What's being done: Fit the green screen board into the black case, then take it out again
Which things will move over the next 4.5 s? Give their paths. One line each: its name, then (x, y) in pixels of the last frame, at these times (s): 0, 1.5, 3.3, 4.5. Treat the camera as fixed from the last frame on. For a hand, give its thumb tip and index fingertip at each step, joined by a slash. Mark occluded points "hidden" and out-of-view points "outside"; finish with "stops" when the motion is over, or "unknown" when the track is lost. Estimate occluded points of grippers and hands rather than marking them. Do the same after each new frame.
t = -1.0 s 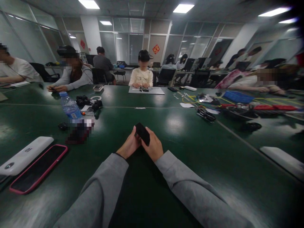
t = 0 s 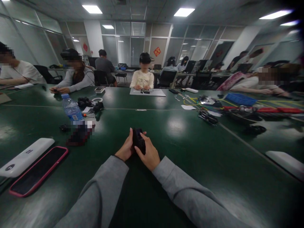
black plastic case: (139, 141) (151, 135) (219, 135) (225, 141)
left hand: (132, 129)/(144, 132) (128, 129)/(141, 129) (127, 128)/(140, 129) (124, 127)/(139, 126)
right hand: (137, 147)/(141, 134) (146, 141)/(152, 131) (212, 134)/(228, 130) (141, 140)/(143, 129)

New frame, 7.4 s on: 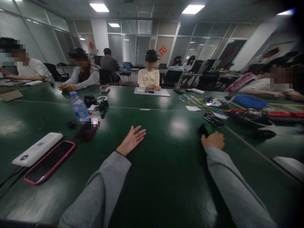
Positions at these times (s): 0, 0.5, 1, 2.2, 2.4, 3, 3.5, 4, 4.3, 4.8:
black plastic case: hidden (143, 135) (140, 136) (139, 137) (139, 137) (140, 137) (140, 137) (151, 133) (147, 134) (153, 131)
left hand: (133, 127)/(140, 126) (130, 125)/(135, 125) (137, 129)/(138, 127) (138, 129)/(138, 124) (138, 129)/(138, 124) (137, 129)/(138, 124) (138, 129)/(140, 124) (140, 128)/(145, 127) (142, 130)/(149, 130) (136, 128)/(143, 128)

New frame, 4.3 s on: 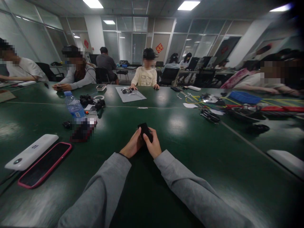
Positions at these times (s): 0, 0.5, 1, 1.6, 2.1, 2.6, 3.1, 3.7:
green circuit board with screen: (142, 133) (139, 135) (140, 134) (136, 134) (134, 133) (134, 133) (135, 130) (169, 129)
black plastic case: (145, 133) (150, 129) (152, 129) (208, 128) (216, 131) (228, 136) stops
left hand: (140, 129)/(147, 129) (134, 126)/(141, 127) (134, 126)/(142, 126) (130, 125)/(139, 125) (128, 125)/(137, 124) (127, 125)/(137, 125) (127, 124)/(138, 123) (135, 127)/(145, 125)
right hand: (145, 135)/(148, 128) (150, 131)/(155, 123) (149, 133)/(151, 127) (205, 130)/(214, 128) unknown

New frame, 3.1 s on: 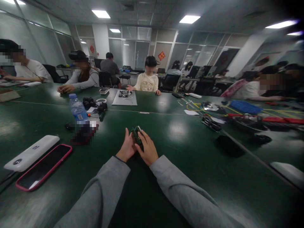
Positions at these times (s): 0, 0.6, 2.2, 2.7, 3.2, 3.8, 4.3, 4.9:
green circuit board with screen: (137, 136) (171, 135) hidden (191, 130) (140, 141) (141, 141) (148, 136) (142, 138)
black plastic case: (229, 146) (229, 146) hidden (191, 133) (141, 143) (142, 143) (150, 137) (142, 141)
left hand: (129, 129)/(140, 129) (137, 132)/(147, 131) (137, 132)/(145, 130) (137, 132)/(142, 129) (138, 133)/(139, 132) (139, 133)/(139, 130) (140, 134)/(143, 130) (135, 132)/(148, 135)
right hand: (137, 145)/(137, 132) (170, 135)/(172, 131) unknown

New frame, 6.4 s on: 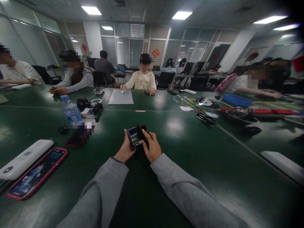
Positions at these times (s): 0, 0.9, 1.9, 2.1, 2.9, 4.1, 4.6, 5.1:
green circuit board with screen: (135, 138) (136, 140) (133, 138) (134, 138) (138, 132) (225, 127) (222, 133) (215, 134)
black plastic case: (143, 136) (150, 135) (207, 137) (217, 138) (217, 138) (217, 138) (217, 138) (214, 137)
right hand: (143, 141)/(144, 130) (146, 141)/(153, 129) unknown

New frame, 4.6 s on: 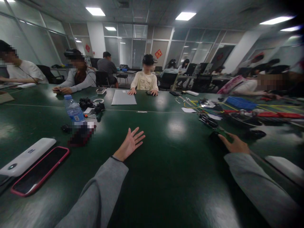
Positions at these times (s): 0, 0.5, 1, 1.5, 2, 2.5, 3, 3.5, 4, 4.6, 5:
green circuit board with screen: (225, 136) (218, 137) (141, 134) (139, 137) (144, 135) (142, 134) (145, 135) (139, 138) (139, 142) stops
black plastic case: (220, 142) (216, 140) (142, 136) (140, 139) (145, 136) (143, 136) (142, 138) (139, 141) (147, 133) (146, 136) (149, 134)
left hand: (130, 129)/(139, 127) (130, 129)/(139, 128) (134, 131)/(138, 129) (133, 131)/(139, 130) (140, 137)/(140, 132) (140, 137)/(139, 132) (135, 131)/(142, 133) (131, 131)/(144, 135) (132, 131)/(142, 134) stops
right hand: (218, 138)/(228, 135) (216, 142)/(225, 137) (144, 143)/(145, 132) (140, 144)/(142, 138) (150, 135)/(148, 137) (149, 135)/(145, 135) (141, 142)/(144, 135) (137, 147)/(142, 137) (153, 138)/(154, 128) (154, 134)/(151, 129) (148, 136)/(151, 130)

